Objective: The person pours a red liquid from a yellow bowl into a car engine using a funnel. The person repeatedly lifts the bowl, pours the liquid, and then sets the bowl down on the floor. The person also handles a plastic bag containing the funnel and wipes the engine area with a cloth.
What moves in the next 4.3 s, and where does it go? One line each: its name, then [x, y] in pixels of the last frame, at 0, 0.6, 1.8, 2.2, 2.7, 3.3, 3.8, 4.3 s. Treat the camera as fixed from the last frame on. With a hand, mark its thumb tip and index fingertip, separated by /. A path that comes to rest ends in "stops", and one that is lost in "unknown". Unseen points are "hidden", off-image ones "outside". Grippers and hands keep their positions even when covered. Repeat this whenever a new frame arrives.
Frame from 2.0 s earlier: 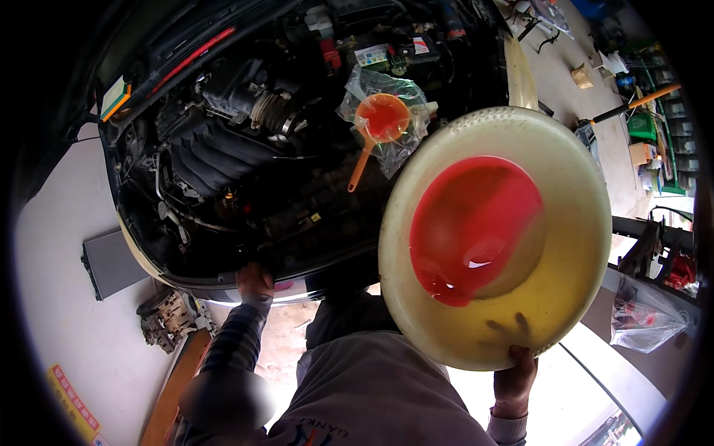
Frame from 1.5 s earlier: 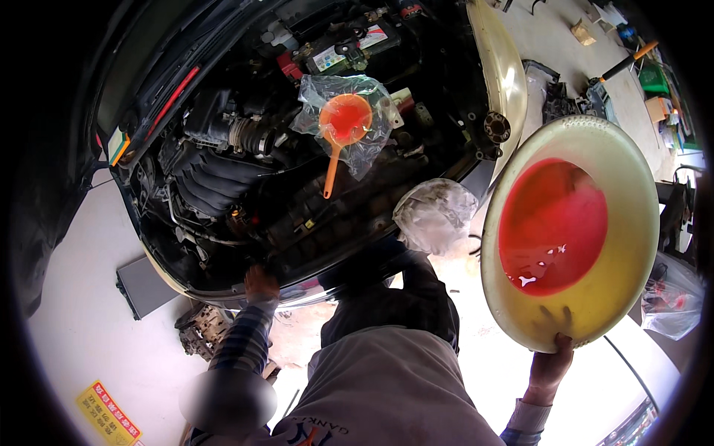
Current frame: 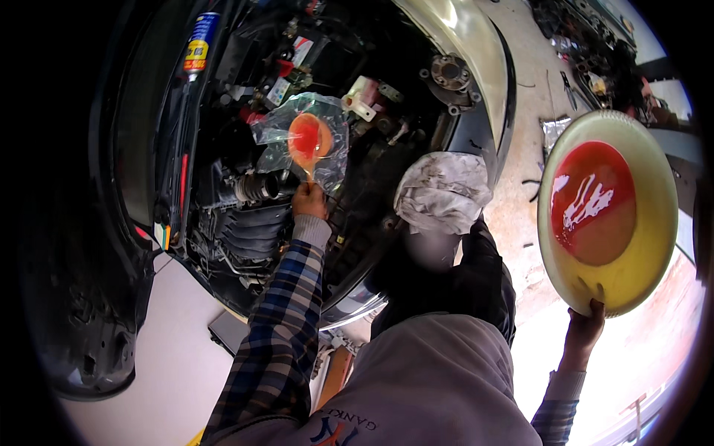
yellow plastic bowl: [608, 212] [594, 218] [588, 203] stops
orange funnel with handle: [309, 138] [304, 141] [294, 144] [294, 144] [295, 143] [295, 144] [295, 143] [314, 141]
clear plastic bag: [305, 138] [299, 141] [288, 144] [286, 144] [288, 143] [289, 143] [289, 143] [309, 139]
left hand: [316, 181]/[318, 190] [302, 183]/[306, 187] [291, 185]/[295, 188] [291, 185]/[295, 190] [292, 184]/[296, 189] [291, 185]/[295, 191] [291, 185]/[295, 190] [317, 189]/[317, 191]
right hand: [593, 300]/[590, 287] [587, 302]/[582, 289] [587, 292]/[582, 278] [587, 288]/[579, 278] stops

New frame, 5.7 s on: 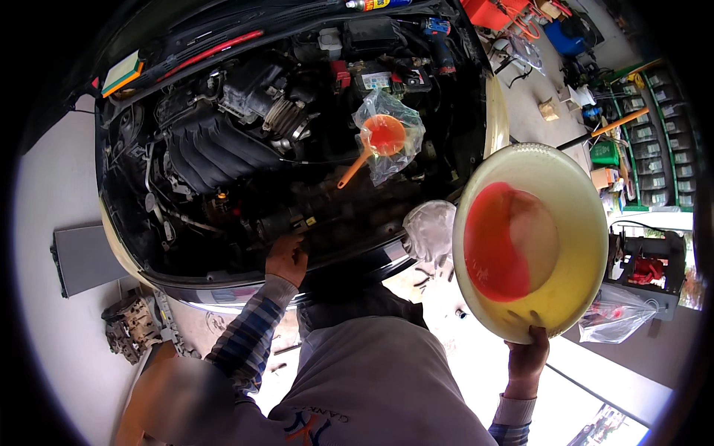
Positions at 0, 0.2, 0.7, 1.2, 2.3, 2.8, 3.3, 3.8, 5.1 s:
yellow plastic bowl: [531, 242] [514, 217] [491, 171] [480, 162] [482, 148] [487, 162] [511, 205] [533, 278] [491, 247]
left hand: [300, 253]/[300, 240] [284, 263]/[282, 251] [287, 265]/[285, 253] [292, 267]/[288, 254] [296, 267]/[290, 255] [295, 250]/[288, 234] [350, 208]/[349, 197] [329, 236]/[325, 226] [263, 208]/[248, 198]
right hand: [535, 326]/[530, 308] [541, 297]/[530, 282] [535, 232]/[524, 225] [530, 212]/[522, 204] [526, 191]/[523, 179] [535, 227]/[526, 214] [539, 290]/[528, 274] [502, 343]/[497, 332] [442, 269]/[442, 264]

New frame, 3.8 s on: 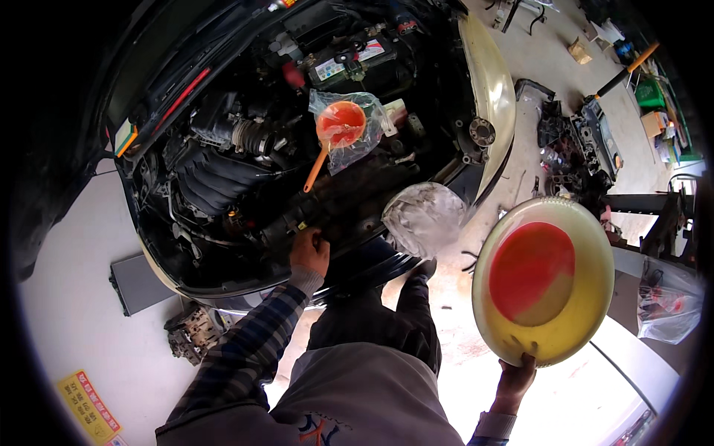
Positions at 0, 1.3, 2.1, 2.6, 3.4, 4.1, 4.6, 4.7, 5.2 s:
yellow plastic bowl: [542, 282] [531, 223] [516, 178] [516, 178] [516, 178] [516, 178] [516, 178] [516, 178] hidden
left hand: [320, 240]/[315, 230] [253, 224]/[244, 217] [279, 222]/[269, 219] [297, 259]/[288, 244] [332, 239]/[314, 223] [308, 130]/[308, 133] [304, 124]/[304, 126] [302, 123]/[302, 125] [310, 145]/[300, 140]
right hand: [530, 351]/[527, 336] [489, 250]/[489, 245] [487, 207]/[483, 204] [459, 338]/[456, 338] [425, 136]/[426, 130] [372, 119]/[379, 123] [383, 120]/[387, 124] stops

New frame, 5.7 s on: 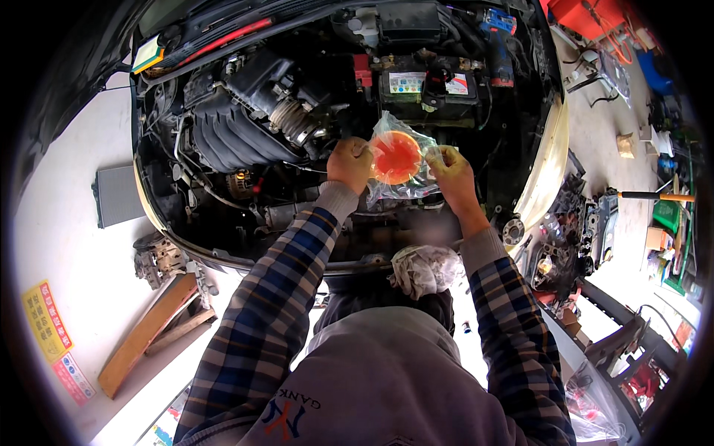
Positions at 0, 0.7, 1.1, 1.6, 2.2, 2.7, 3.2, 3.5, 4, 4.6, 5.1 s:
left hand: [369, 150]/[364, 147] [356, 144]/[356, 142] [351, 144]/[353, 143] [351, 145]/[354, 145] [375, 158]/[360, 155] [355, 159]/[348, 163] [355, 157]/[357, 162] [352, 154]/[358, 158] [357, 157]/[361, 161] [328, 178]/[324, 167] [326, 265]/[329, 265]
right hand: [430, 156]/[432, 153] [434, 154]/[433, 157] [436, 153]/[435, 157] [430, 155]/[432, 152] [431, 156]/[429, 157] [432, 161]/[429, 159] [434, 157]/[429, 157] [435, 153]/[430, 159] [432, 154]/[429, 158] [466, 168]/[472, 156] [457, 285]/[455, 278]

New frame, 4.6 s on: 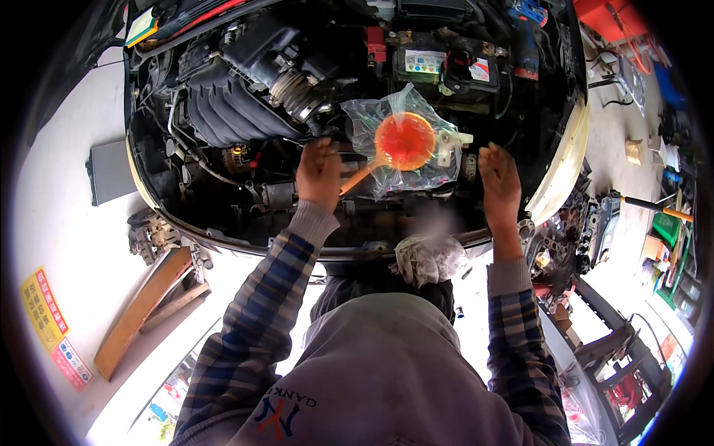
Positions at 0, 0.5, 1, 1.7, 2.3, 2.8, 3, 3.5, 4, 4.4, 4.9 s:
left hand: [333, 158]/[330, 145] [326, 249]/[328, 248] [333, 238]/[334, 236] [316, 241]/[313, 231] [318, 296]/[317, 287] [310, 252]/[299, 239] [301, 225]/[289, 213] [308, 231]/[300, 221] [316, 235]/[307, 226] [306, 228]/[298, 219] [250, 232]/[241, 218]
right hand: [482, 160]/[489, 147] [460, 279]/[458, 272] [468, 353]/[466, 352] [490, 302]/[487, 298] [479, 298]/[474, 297] [493, 272]/[488, 268] [459, 261]/[467, 246] [443, 242]/[447, 230] [483, 309]/[483, 310] [485, 298]/[484, 294] [474, 256]/[471, 253]

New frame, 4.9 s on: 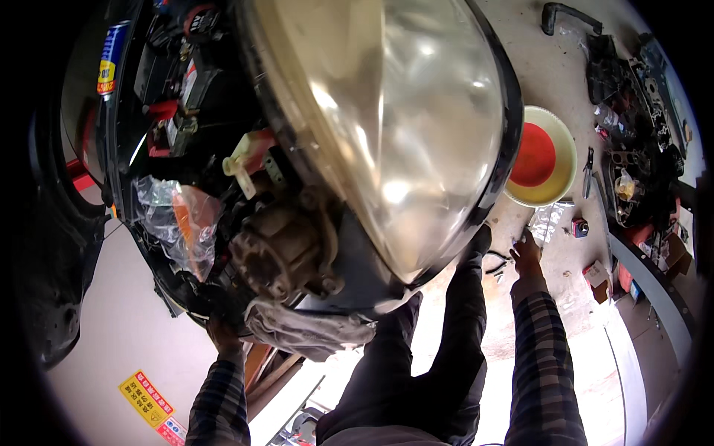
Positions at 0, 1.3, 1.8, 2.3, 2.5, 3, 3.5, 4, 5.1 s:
yellow plastic bowl: [540, 156] [630, 238] hidden outside [239, 390] [176, 259] [159, 213] [156, 197] [148, 175]
left hand: [224, 320]/[215, 312] [239, 306]/[235, 299] [255, 301]/[242, 288] [240, 310]/[238, 303] [238, 314]/[236, 306] stops
right hand: [524, 232]/[522, 228] [613, 303]/[613, 291] unknown

